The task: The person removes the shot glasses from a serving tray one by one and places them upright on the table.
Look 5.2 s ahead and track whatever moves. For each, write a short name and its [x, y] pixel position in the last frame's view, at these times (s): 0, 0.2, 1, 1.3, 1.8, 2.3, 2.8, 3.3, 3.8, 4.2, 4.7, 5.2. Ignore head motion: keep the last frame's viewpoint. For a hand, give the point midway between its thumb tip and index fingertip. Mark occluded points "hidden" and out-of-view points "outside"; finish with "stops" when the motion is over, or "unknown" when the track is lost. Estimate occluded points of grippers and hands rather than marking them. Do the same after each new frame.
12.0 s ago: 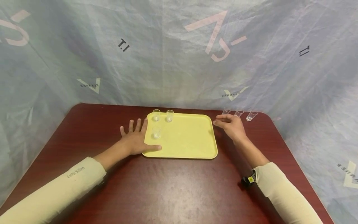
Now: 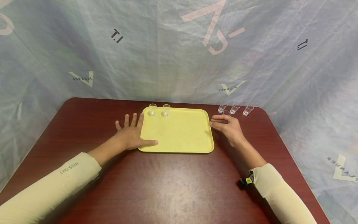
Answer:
clear shot glass: [166, 110] [166, 110] [166, 110] [166, 110] [166, 110] [166, 110] [166, 110] [165, 111] [166, 116] [168, 118] [172, 123] [178, 126]
right hand: [213, 120] [208, 119] [191, 115] [185, 115] [176, 114] [170, 111] [166, 110] [165, 112] [167, 114] [168, 116] [171, 121] [178, 123]

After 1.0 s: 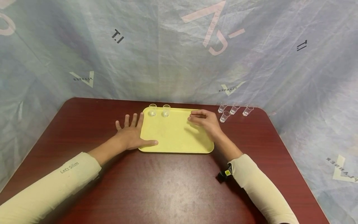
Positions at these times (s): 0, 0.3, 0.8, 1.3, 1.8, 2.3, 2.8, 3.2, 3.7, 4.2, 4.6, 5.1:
clear shot glass: [166, 111] [166, 111] [166, 111] [166, 111] [166, 111] [166, 112] [166, 116] [168, 118] [172, 124] [178, 126] [185, 126] [191, 126]
right hand: [191, 116] [185, 115] [176, 114] [170, 111] [166, 110] [165, 112] [167, 114] [169, 116] [172, 121] [178, 124] [184, 124] [191, 124]

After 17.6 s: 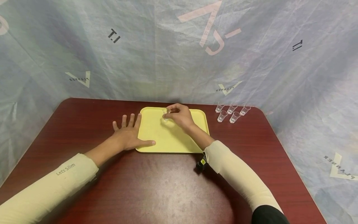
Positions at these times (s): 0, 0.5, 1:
clear shot glass: [166, 114] [174, 118] [180, 119]
right hand: [165, 113] [173, 116] [180, 118]

